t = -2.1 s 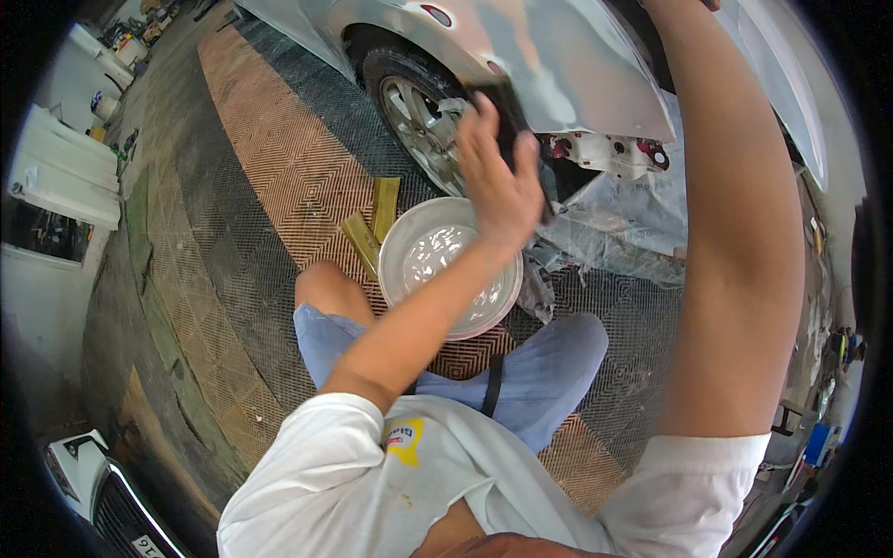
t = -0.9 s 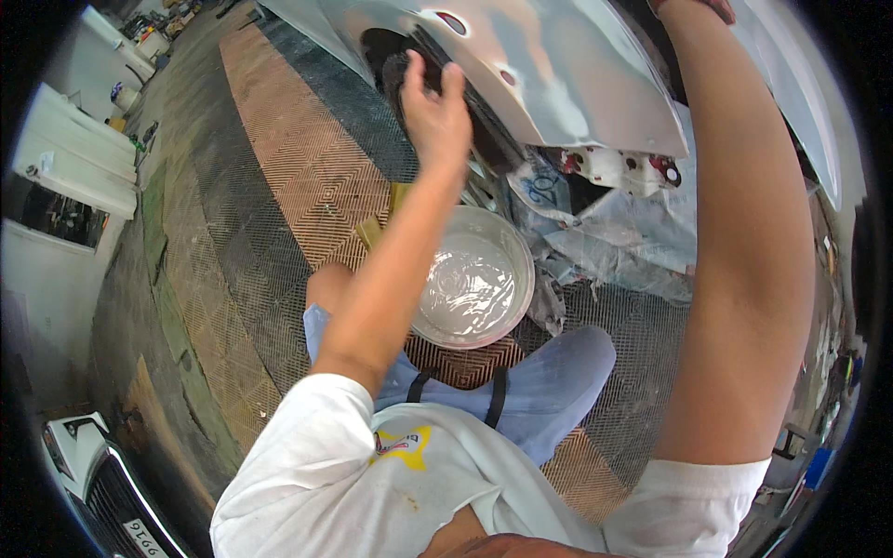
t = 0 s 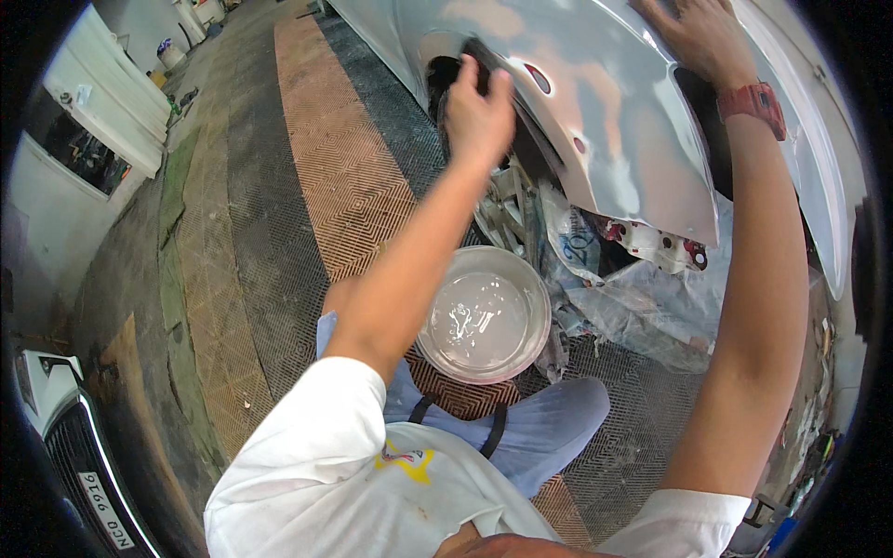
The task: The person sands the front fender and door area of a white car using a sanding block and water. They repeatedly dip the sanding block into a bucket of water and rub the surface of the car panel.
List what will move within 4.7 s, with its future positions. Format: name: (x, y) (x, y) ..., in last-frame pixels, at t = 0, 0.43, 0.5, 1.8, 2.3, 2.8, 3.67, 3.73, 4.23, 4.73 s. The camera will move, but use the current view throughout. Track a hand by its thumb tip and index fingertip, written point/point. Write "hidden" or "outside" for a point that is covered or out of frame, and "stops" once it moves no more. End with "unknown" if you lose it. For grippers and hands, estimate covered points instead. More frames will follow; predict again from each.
long black sanding block: (513, 105) (502, 98) (524, 121) (580, 203) (575, 212) (452, 273) (496, 324) (498, 326) (526, 302) (553, 333)
left hand: (504, 77)/(464, 58) (488, 64)/(451, 47) (521, 93)/(476, 61) (597, 212)/(561, 156) (594, 222)/(563, 166) (463, 269)/(431, 229) (449, 297)/(468, 276) (452, 293)/(469, 267) (484, 333)/(480, 323) (459, 325)/(461, 325)
right hand: outside outside (630, 2)/outside outside outside (456, 274)/(475, 243) (458, 336)/(460, 328) (462, 332)/(462, 322) (523, 301)/(536, 272) (552, 317)/(555, 305)

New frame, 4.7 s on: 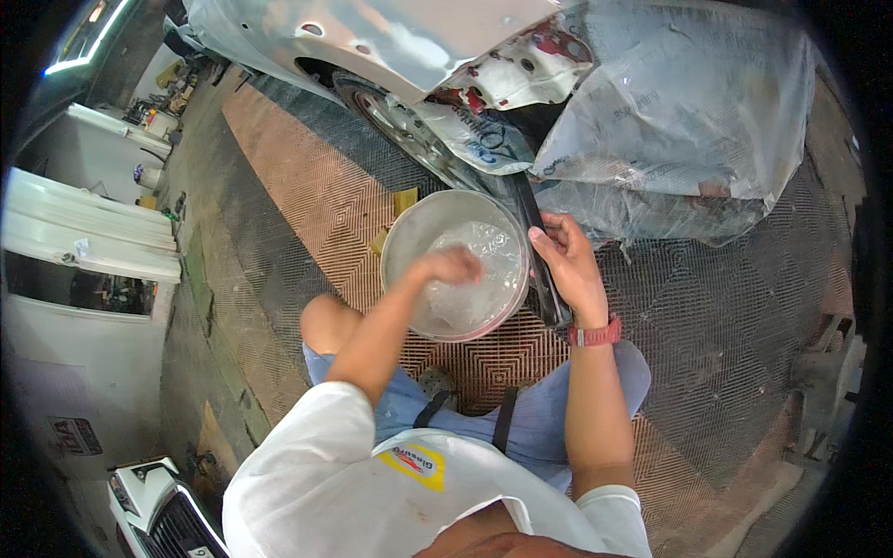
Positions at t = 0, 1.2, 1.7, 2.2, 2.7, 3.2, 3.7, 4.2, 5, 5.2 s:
long black sanding block: (537, 251) (488, 263) (502, 266) (497, 264) (496, 263) (503, 264) (490, 263) (492, 264) (502, 263) (491, 264)
left hand: (459, 283)/(464, 283) (398, 47)/(341, 49) (521, 138)/(408, 90) (288, 22)/(289, 38) (424, 63)/(343, 52) (521, 142)/(400, 83) (332, 50)/(303, 50) (405, 75)/(340, 62) (438, 135)/(406, 108) (341, 69)/(371, 60)
right hand: (523, 233)/(530, 219) (475, 263)/(485, 238) (477, 258)/(483, 231) (481, 258)/(490, 237) (477, 259)/(486, 236) stops

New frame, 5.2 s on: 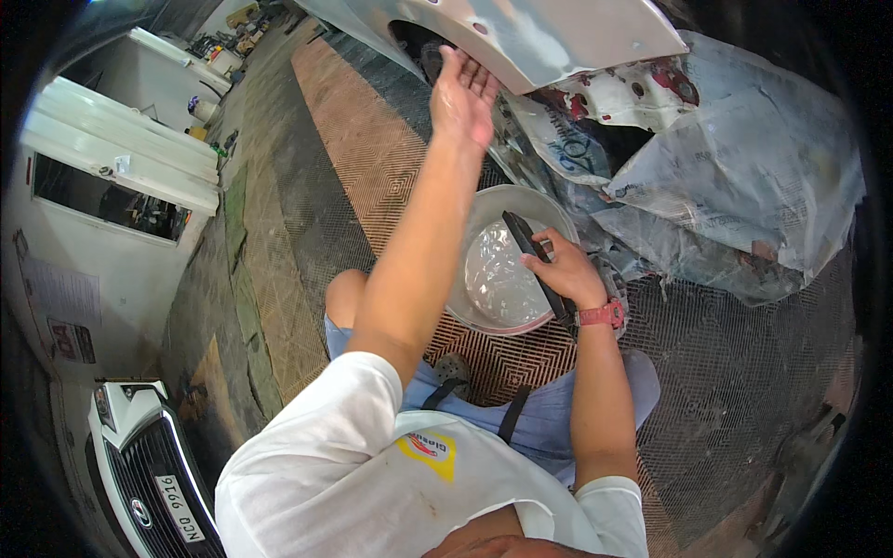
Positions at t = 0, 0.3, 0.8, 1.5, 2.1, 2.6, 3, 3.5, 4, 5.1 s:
long black sanding block: (539, 268) (539, 264) (536, 268) (532, 265) (525, 263) (526, 263) (495, 212) (438, 121) (421, 176) (478, 45)
left hand: (441, 44)/(469, 43) (449, 39)/(481, 44) (496, 77)/(525, 87) (499, 82)/(517, 96) (487, 73)/(501, 83) (477, 76)/(495, 86) (477, 261)/(471, 229) (484, 256)/(474, 249) (466, 256)/(462, 242) (479, 225)/(482, 205)
right hand: (523, 260)/(538, 239) (525, 260)/(539, 238) (522, 259)/(538, 238) (522, 258)/(537, 238) (516, 258)/(531, 237) (518, 257)/(532, 234) (510, 190)/(524, 178) (477, 101)/(497, 105) (465, 149)/(467, 145) (485, 64)/(439, 36)

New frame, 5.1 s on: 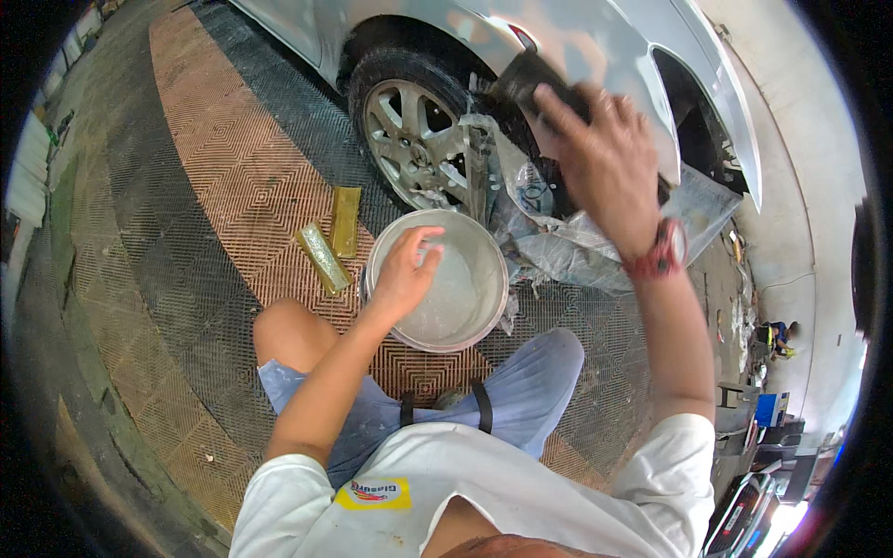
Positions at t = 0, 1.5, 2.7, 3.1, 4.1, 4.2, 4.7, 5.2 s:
long black sanding block: (575, 123) (558, 54) (606, 117) (612, 129) (579, 82) (573, 56) (532, 33) (441, 160)
left hand: (438, 251)/(437, 231) (451, 266)/(451, 265) (452, 269)/(453, 269) (453, 269)/(454, 265) (456, 268)/(457, 265) (457, 269)/(458, 266) (449, 271)/(451, 268) (416, 207)/(445, 209)
right hand: (564, 135)/(544, 93) (511, 21)/outside (595, 139)/(592, 94) (598, 163)/(599, 120) (574, 106)/(551, 58) (557, 64)/(543, 11) (533, 57)/(505, 11) (436, 184)/(426, 145)

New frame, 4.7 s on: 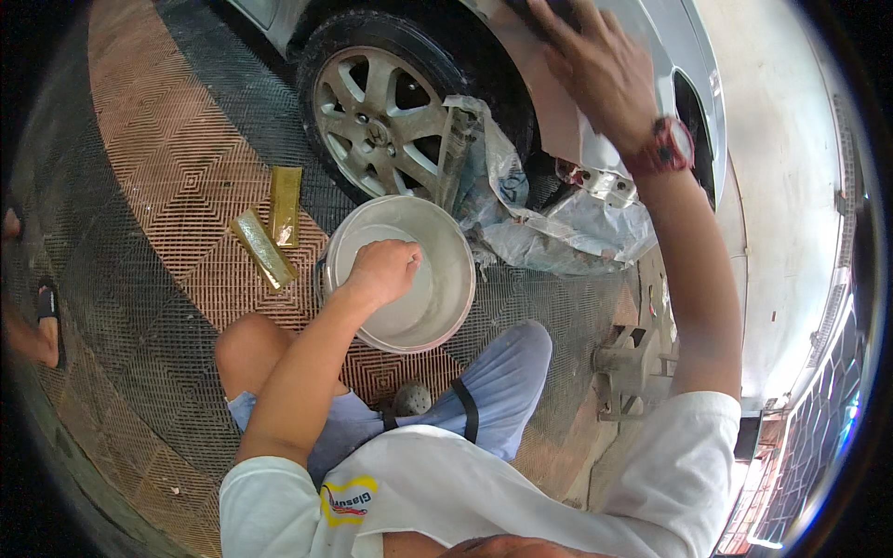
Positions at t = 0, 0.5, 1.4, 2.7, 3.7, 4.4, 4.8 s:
long black sanding block: (565, 25) (423, 144) (337, 204) (551, 91) (472, 20) (529, 47) (563, 119)
left hand: (412, 263)/(413, 260) (387, 196)/(412, 196) (336, 184)/(325, 171) (566, 96)/(535, 42) (500, 5)/outside (544, 49)/outside (566, 140)/(557, 82)
right hand: (558, 49)/outside (413, 170)/(407, 125) (537, 41)/(523, 16) (658, 20)/outside unknown

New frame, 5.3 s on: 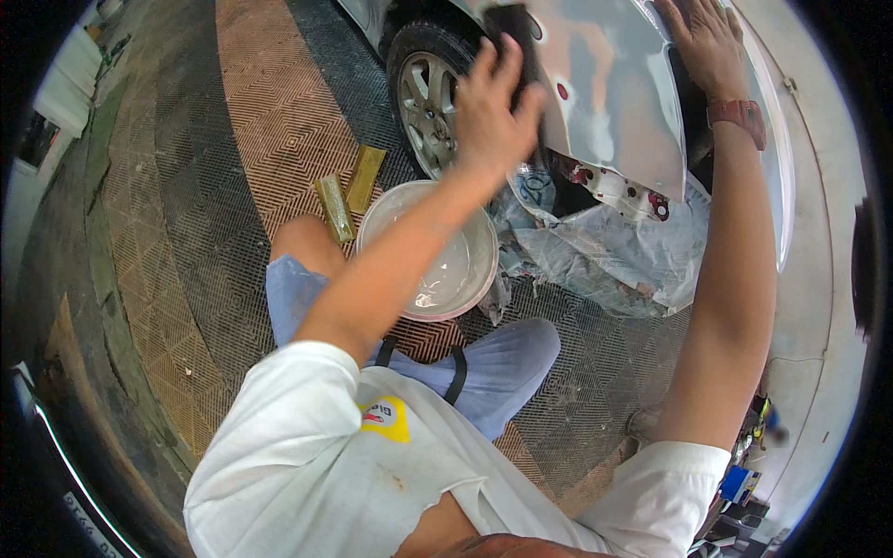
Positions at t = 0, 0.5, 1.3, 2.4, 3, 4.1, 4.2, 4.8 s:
long black sanding block: (520, 77) (544, 152) (535, 142) (485, 57) (513, 45) (515, 43) (531, 79) (488, 45)
left hand: (540, 98)/(510, 44) (563, 170)/(541, 117) (550, 162)/(533, 113) (509, 64)/(475, 21) (527, 45)/(486, 0) (532, 60)/(493, 10) (551, 104)/(525, 41) (509, 44)/(467, 4)

